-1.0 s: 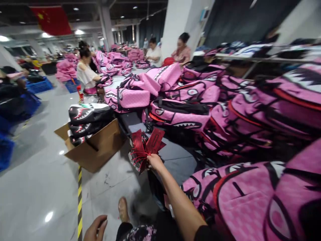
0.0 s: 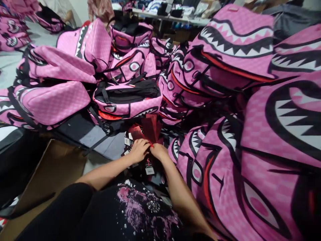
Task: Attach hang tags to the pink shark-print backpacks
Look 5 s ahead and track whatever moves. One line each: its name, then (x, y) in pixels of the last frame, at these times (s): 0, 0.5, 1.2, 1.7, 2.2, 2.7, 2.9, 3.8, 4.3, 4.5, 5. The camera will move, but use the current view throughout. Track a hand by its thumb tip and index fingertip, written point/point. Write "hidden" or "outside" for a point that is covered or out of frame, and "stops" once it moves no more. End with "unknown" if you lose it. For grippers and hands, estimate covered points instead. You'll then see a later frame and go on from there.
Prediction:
bunch of red hang tags: (144, 144) (147, 141) (142, 144) (142, 143) (142, 140) (143, 133) stops
single hang tag with barcode label: hidden hidden hidden hidden hidden (155, 150) (156, 153) (199, 204) outside outside outside
left hand: (148, 151)/(151, 145) (148, 140)/(149, 141) (145, 136)/(146, 136) (146, 133)/(147, 135) (140, 129)/(139, 131) (154, 139)/(155, 142) (173, 148)/(174, 151) (266, 226)/(264, 232) outside outside outside
right hand: (152, 147)/(152, 149) (153, 142)/(154, 144) (153, 138)/(152, 135) (152, 138)/(151, 137) (152, 135)/(151, 134) (183, 181)/(184, 179) (233, 214)/(244, 217) outside outside outside outside

